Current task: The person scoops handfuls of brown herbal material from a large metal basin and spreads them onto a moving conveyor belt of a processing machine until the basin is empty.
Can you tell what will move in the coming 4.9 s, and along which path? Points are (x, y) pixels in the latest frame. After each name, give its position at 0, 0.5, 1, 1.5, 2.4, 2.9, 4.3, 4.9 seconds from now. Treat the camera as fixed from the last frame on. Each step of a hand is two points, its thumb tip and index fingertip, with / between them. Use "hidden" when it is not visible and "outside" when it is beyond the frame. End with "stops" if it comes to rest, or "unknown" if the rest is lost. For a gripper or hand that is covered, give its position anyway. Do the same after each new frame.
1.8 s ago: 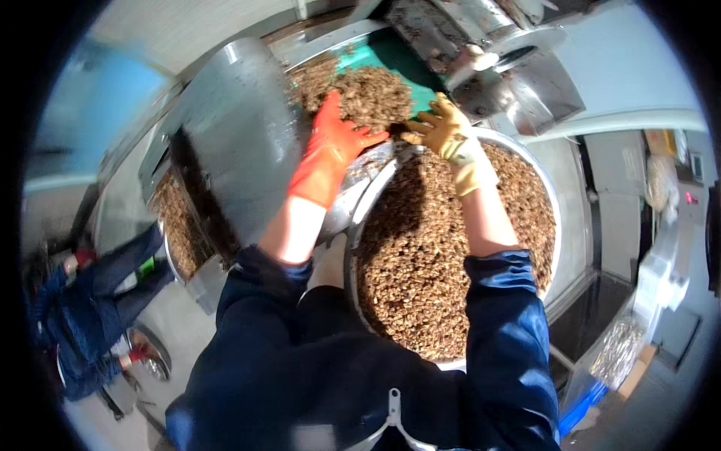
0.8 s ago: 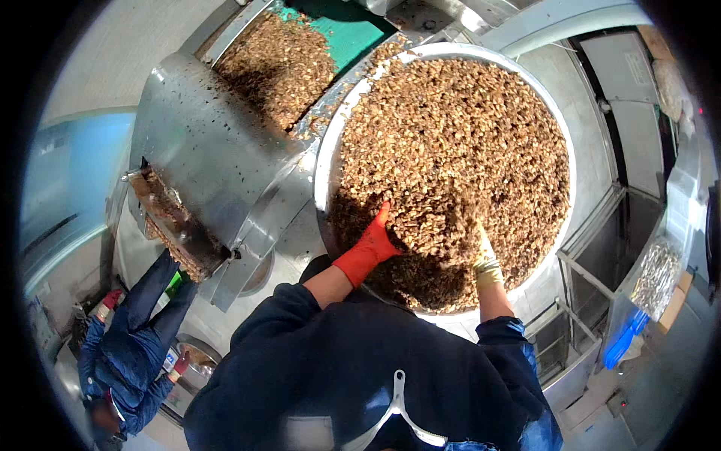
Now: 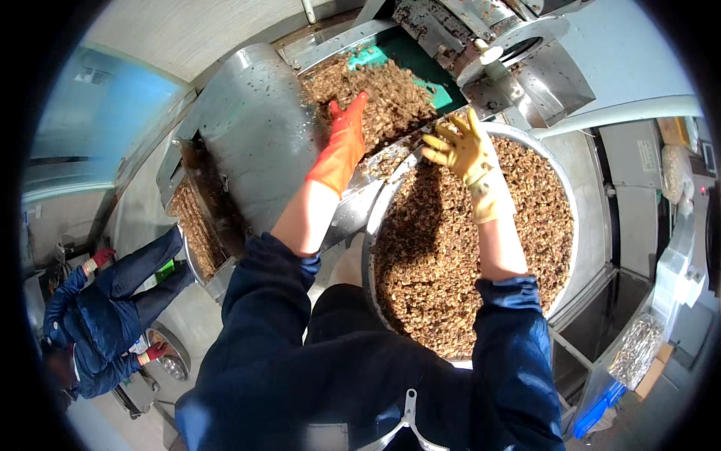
handful of brown herbal pieces: hidden hidden hidden (419, 314) (396, 128) (367, 104) hidden hidden
handful of brown herbal pieces: hidden hidden hidden hidden hidden hidden (367, 93) (344, 90)
left hand: (361, 98)/(348, 110) (428, 96)/(410, 80) (390, 276)/(380, 270) (394, 269)/(410, 281) (357, 101)/(367, 109) (396, 213)/(399, 209) (352, 118)/(352, 120) (383, 150)/(372, 152)
right hand: (473, 110)/(451, 120) (523, 331)/(508, 323) (488, 363)/(468, 364) (453, 319)/(430, 313) (435, 117)/(413, 117) (540, 270)/(523, 255) (463, 94)/(459, 103) (412, 146)/(418, 132)

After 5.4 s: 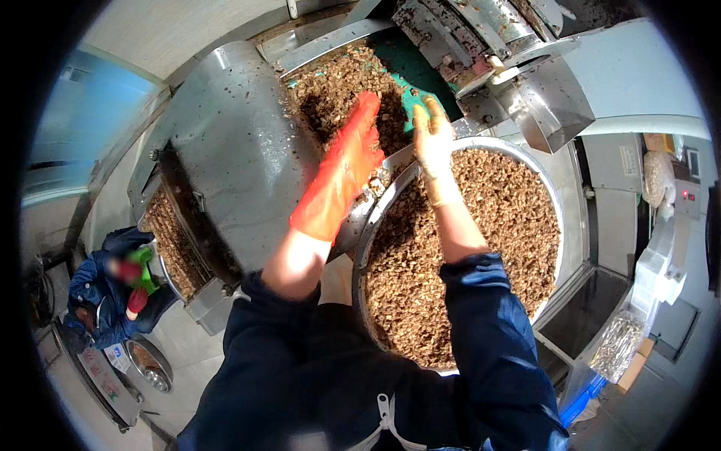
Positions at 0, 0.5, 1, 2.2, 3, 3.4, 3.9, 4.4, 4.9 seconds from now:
handful of brown herbal pieces: hidden (437, 217) (394, 114) (346, 111) hidden hidden hidden hidden hidden
handful of brown herbal pieces: hidden hidden hidden hidden (410, 148) (341, 121) (341, 121) (341, 121) hidden
handful of brown herbal pieces: hidden hidden hidden hidden hidden hidden (401, 280) (418, 225) (381, 120)
left hand: (373, 107)/(367, 103) (393, 207)/(400, 200) (352, 111)/(384, 108) (385, 283)/(376, 272) (376, 143)/(407, 127) (381, 221)/(385, 202) (355, 251)/(352, 238) (391, 200)/(371, 191) (358, 140)/(356, 133)
right hand: (418, 112)/(426, 104) (474, 191)/(470, 195) (444, 103)/(433, 104) (508, 270)/(497, 270) (464, 112)/(455, 123) (482, 227)/(463, 227) (429, 276)/(410, 284) (438, 215)/(411, 209) (463, 130)/(441, 131)

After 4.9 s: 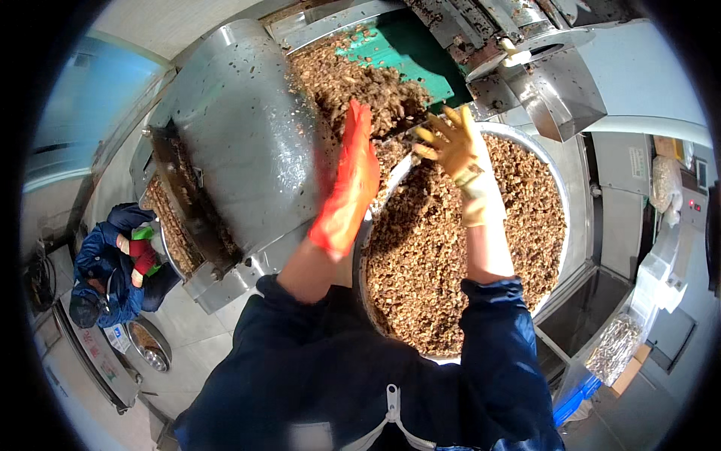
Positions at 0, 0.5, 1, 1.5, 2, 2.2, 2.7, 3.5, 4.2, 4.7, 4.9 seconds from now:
handful of brown herbal pieces: (385, 101) (358, 100) hidden hidden hidden hidden hidden hidden hidden hidden hidden
handful of brown herbal pieces: hidden (443, 184) (419, 151) (360, 97) (360, 97) (360, 97) (360, 97) hidden hidden hidden hidden
handful of brown herbal pieces: hidden hidden hidden hidden (513, 268) (456, 234) (442, 195) (342, 86) stops
left hand: (360, 118)/(358, 111) (383, 209)/(391, 211) (389, 159)/(411, 149) (366, 160)/(378, 156) (372, 231)/(364, 220) (387, 192)/(380, 201) (398, 187)/(419, 185) (383, 204)/(360, 183) (366, 240)/(359, 218) (388, 247)/(383, 231) (395, 257)/(390, 237)
right hand: (469, 110)/(446, 113) (487, 144)/(478, 148) (468, 133)/(454, 124) (523, 203)/(513, 196) (529, 279)/(519, 274) (499, 248)/(490, 246) (473, 195)/(460, 184) (413, 127)/(428, 112) (369, 146)/(362, 121) (382, 113)/(383, 97) (436, 138)/(441, 119)

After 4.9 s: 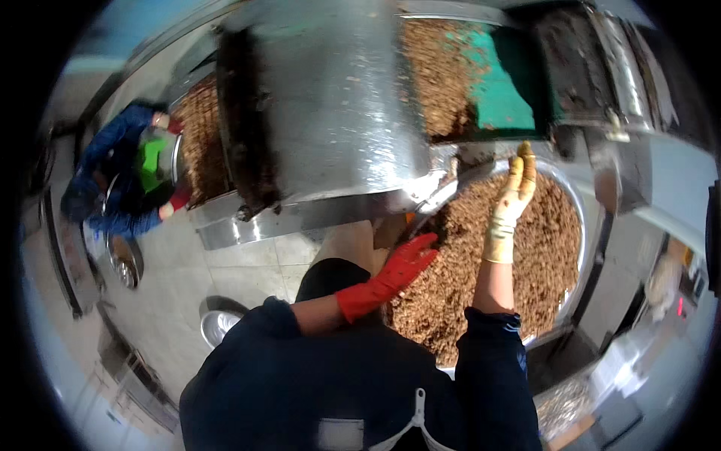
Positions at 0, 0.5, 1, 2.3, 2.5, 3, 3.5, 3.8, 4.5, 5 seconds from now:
handful of brown herbal pieces: hidden hidden hidden hidden hidden hidden (512, 329) (488, 301) (454, 287) (485, 236)
left hand: (435, 257)/(435, 237) (398, 287)/(397, 265) (404, 253)/(407, 267) (483, 120)/(480, 121) (539, 203)/(536, 187) (541, 328)/(553, 323) (526, 330)/(524, 318) (510, 301)/(505, 294) (441, 245)/(434, 257) (455, 220)/(462, 221)
right hand: (519, 165)/(529, 150) (483, 360)/(476, 356) (441, 338)/(437, 326) (477, 251)/(478, 232) (486, 321)/(493, 304) (481, 363)/(484, 363) (509, 342)/(506, 330) (495, 309)/(500, 305) (467, 296)/(471, 282) (472, 249)/(478, 234)

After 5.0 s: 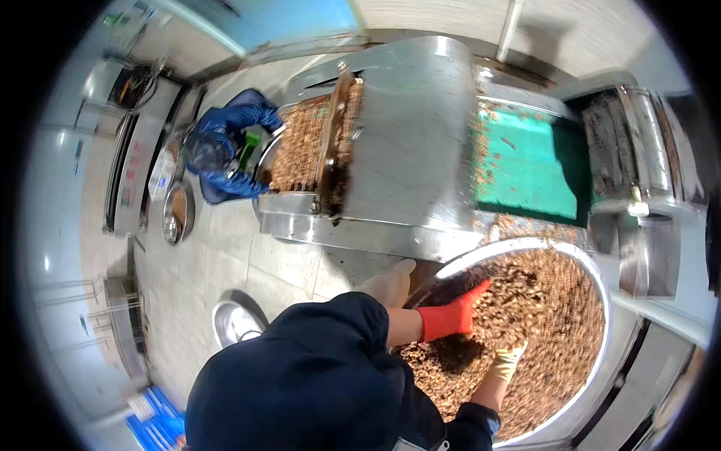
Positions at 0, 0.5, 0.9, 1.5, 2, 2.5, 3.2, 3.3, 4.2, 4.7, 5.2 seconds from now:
handful of brown herbal pieces: (509, 310) (532, 197) (502, 160) (502, 160) (502, 160) (502, 160) hidden hidden hidden hidden hidden
handful of brown herbal pieces: hidden hidden hidden hidden (495, 309) (531, 250) (512, 173) (512, 173) hidden hidden hidden
handful of brown herbal pieces: hidden hidden hidden hidden hidden hidden (523, 283) (517, 285) (516, 170) stops
left hand: (484, 286)/(492, 294) (510, 187)/(519, 190) (518, 240)/(521, 221) (479, 319)/(470, 302) (462, 275)/(470, 284) (505, 214)/(530, 221) (479, 273)/(477, 275) (485, 269)/(492, 272) (486, 243)/(477, 225) (488, 235)/(492, 219) (443, 294)/(448, 281)
right hand: (495, 326)/(506, 315) (593, 235)/(581, 219) (543, 218)/(548, 214) (558, 389)/(556, 383) (525, 325)/(513, 320) (568, 265)/(555, 255) (563, 288)/(558, 285) (551, 288)/(543, 286) (508, 225)/(531, 211) (525, 198)/(541, 183) (606, 344)/(607, 341)

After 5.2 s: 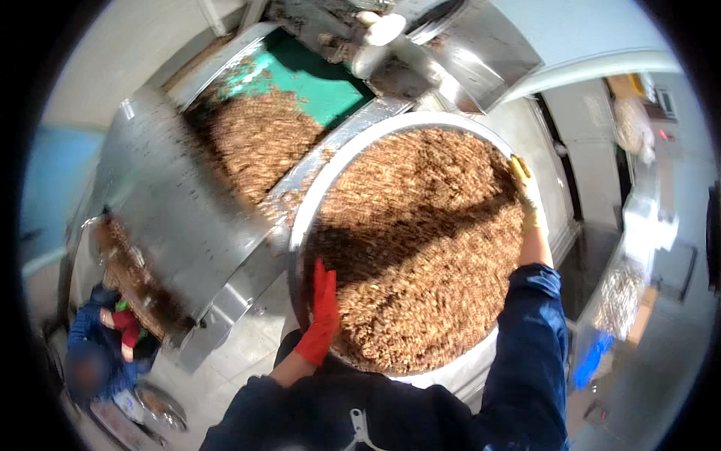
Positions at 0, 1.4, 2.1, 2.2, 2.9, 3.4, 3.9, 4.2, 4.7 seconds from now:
handful of brown herbal pieces: hidden (268, 126) (254, 140) (254, 140) (254, 140) hidden hidden hidden hidden
handful of brown herbal pieces: hidden hidden hidden hidden (370, 231) (275, 129) (267, 132) stops
handful of brown herbal pieces: hidden hidden hidden hidden hidden hidden hidden (391, 322) (383, 266)
left hand: (323, 279)/(318, 261) (253, 165)/(262, 153) (331, 285)/(321, 279) (324, 275)/(321, 272) (324, 229)/(346, 217) (230, 144)/(252, 143) (330, 293)/(329, 290) (333, 289)/(329, 295) (346, 259)/(365, 259)
right hand: (511, 163)/(510, 158) (348, 96)/(338, 102) (482, 298)/(471, 298) (469, 284)/(460, 283) (407, 210)/(392, 206) (366, 98)/(351, 111) (498, 310)/(488, 309) (456, 309)/(449, 310) (423, 257)/(411, 258)

